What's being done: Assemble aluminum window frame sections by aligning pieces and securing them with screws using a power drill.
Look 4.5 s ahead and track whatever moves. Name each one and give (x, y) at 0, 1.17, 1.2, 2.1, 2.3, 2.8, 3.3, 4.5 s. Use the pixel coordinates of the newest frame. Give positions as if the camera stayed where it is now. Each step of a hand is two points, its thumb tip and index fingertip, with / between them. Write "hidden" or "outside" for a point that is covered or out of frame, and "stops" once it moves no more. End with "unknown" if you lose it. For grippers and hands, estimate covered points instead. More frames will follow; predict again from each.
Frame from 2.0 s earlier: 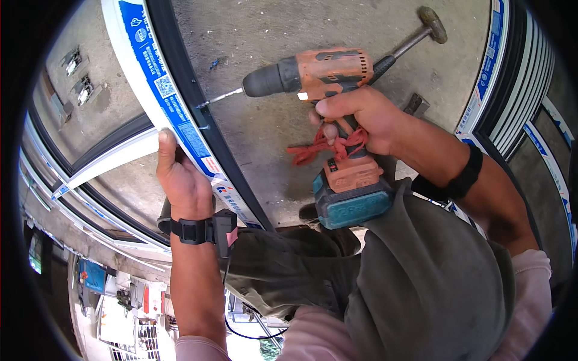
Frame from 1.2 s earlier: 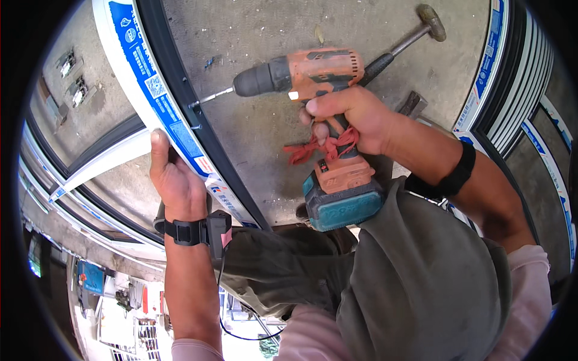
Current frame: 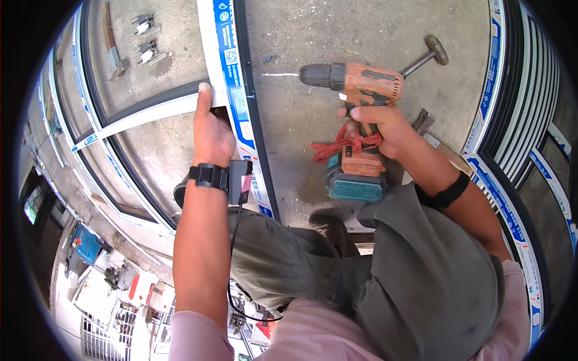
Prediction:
orange cordless drill: (366, 110) (367, 124) (367, 123) (364, 123) (363, 123) (367, 120) (365, 118) (357, 117)
right hand: (354, 114)/(344, 100) (358, 130)/(347, 114) (357, 129)/(346, 114) unknown

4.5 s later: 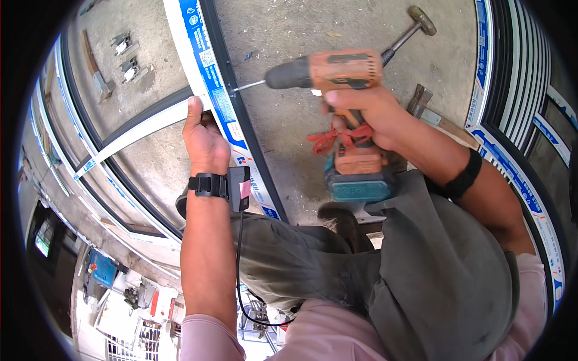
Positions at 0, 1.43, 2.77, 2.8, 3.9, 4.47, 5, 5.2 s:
orange cordless drill: (349, 101) (355, 111) hidden hidden (363, 96) (361, 92) stops
right hand: (332, 94)/(325, 90) (341, 103)/(333, 100) unknown

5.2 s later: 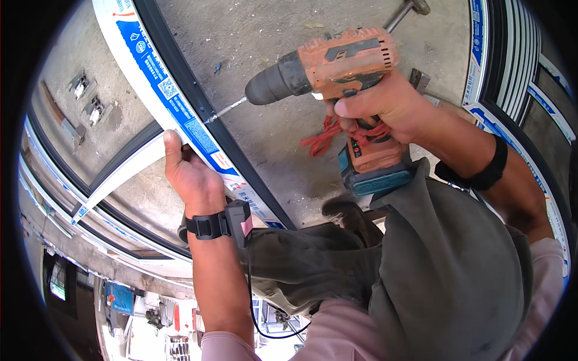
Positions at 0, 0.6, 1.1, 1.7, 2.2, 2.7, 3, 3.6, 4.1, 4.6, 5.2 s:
orange cordless drill: (357, 90) (350, 96) (343, 98) (341, 98) (340, 96) (340, 101) (339, 105) (336, 105) (340, 93) (330, 94) (330, 97)
left hand: (163, 134)/(179, 121) (163, 134)/(179, 122) (165, 135)/(181, 119) (168, 127)/(182, 115) (169, 123)/(184, 111) (164, 131)/(180, 117) (163, 129)/(181, 115) (156, 133)/(176, 117) (156, 121)/(171, 106) stops
right hand: (340, 105)/(327, 91) (334, 115)/(320, 100) (332, 115)/(315, 102) (331, 118)/(319, 108) (332, 113)/(318, 99) (332, 121)/(318, 103) (329, 119)/(316, 102) (320, 121)/(305, 101) (326, 107)/(307, 85) (314, 106)/(295, 86) (313, 104)/(297, 89)

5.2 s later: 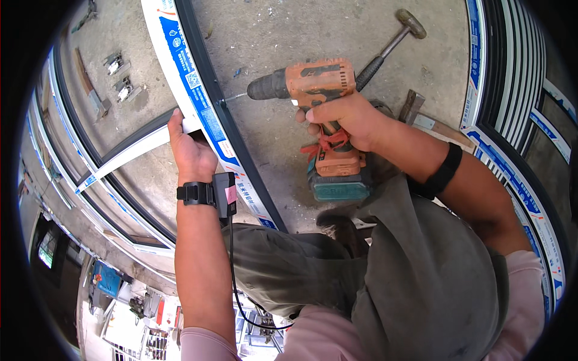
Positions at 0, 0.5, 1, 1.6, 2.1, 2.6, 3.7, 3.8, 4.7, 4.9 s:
orange cordless drill: (327, 108) (330, 107) (331, 98) (377, 79) (373, 74) (375, 61) (356, 59) (356, 58) (346, 60) (341, 56)
left hand: (177, 111)/(194, 100) (181, 110)/(196, 100) (181, 110)/(197, 98) (200, 99)/(213, 94) (203, 93)/(219, 92) (175, 185)/(176, 180) (220, 187)/(206, 182) (225, 186)/(209, 180) (233, 172)/(232, 168) (236, 172)/(233, 168)
right hand: (311, 113)/(300, 100) (313, 101)/(307, 102) (317, 104)/(310, 98) (370, 93)/(363, 52) (384, 83)/(384, 65) (380, 76)/(388, 54) (361, 75)/(373, 49) (360, 75)/(373, 53) (358, 74)/(369, 53) (359, 70)/(364, 56)

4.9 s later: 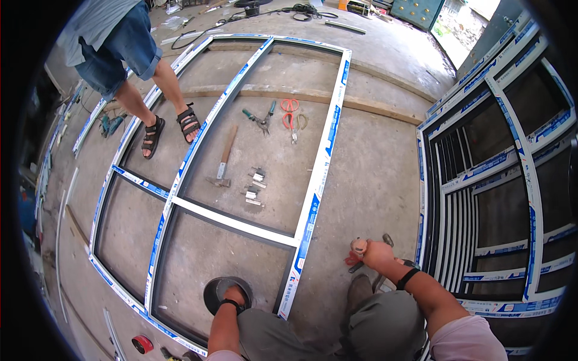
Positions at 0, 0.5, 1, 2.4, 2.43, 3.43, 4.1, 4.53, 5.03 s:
orange cordless drill: (360, 247) (358, 247) (361, 247) (359, 240) (360, 241) (367, 247) (364, 266) (361, 264) (365, 259)
long white aluminum strip: (322, 152) (322, 152) (322, 152) (322, 152) (322, 152) (323, 162) (317, 158) (320, 156) (309, 155)
left hand: (241, 297)/(240, 294) (242, 298)/(241, 294) (248, 299)/(247, 296) (227, 346)/(218, 340) (227, 346)/(218, 340) (303, 225)/(290, 217) (300, 203)/(297, 216) (301, 210)/(299, 210) (296, 195)/(290, 203)
right hand: (365, 254)/(368, 249) (359, 255)/(368, 248) (360, 257)/(370, 248) (367, 248)/(367, 242) (367, 249)/(367, 243) (368, 253)/(373, 247) (370, 270)/(371, 260) (368, 269)/(369, 260) (371, 263)/(372, 257)

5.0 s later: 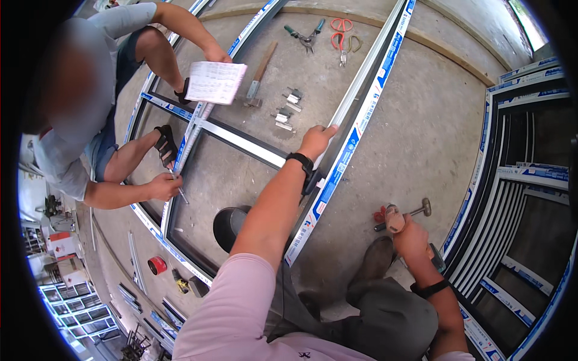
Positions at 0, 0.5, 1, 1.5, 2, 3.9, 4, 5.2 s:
orange cordless drill: (396, 222) (398, 213) (391, 218) (407, 216) (467, 184) outside (362, 5) hidden
long white aluminum strip: (359, 83) (347, 105) (340, 119) (330, 121) (319, 78) (221, 31) (219, 37) (145, 235)
left hand: (334, 126)/(326, 134) (319, 164)/(312, 165) (302, 216)/(289, 209) (293, 232)/(287, 225) (245, 305)/(239, 296) (225, 166)/(219, 164) (227, 164)/(222, 162) (268, 329)/(266, 336)
right hand: (400, 228)/(404, 222) (404, 219)/(407, 215) (399, 224)/(402, 219) (415, 220)/(414, 214) (466, 204)/(470, 189) (371, 7)/(372, 4) (371, 12)/(369, 6) (287, 99)/(276, 106)

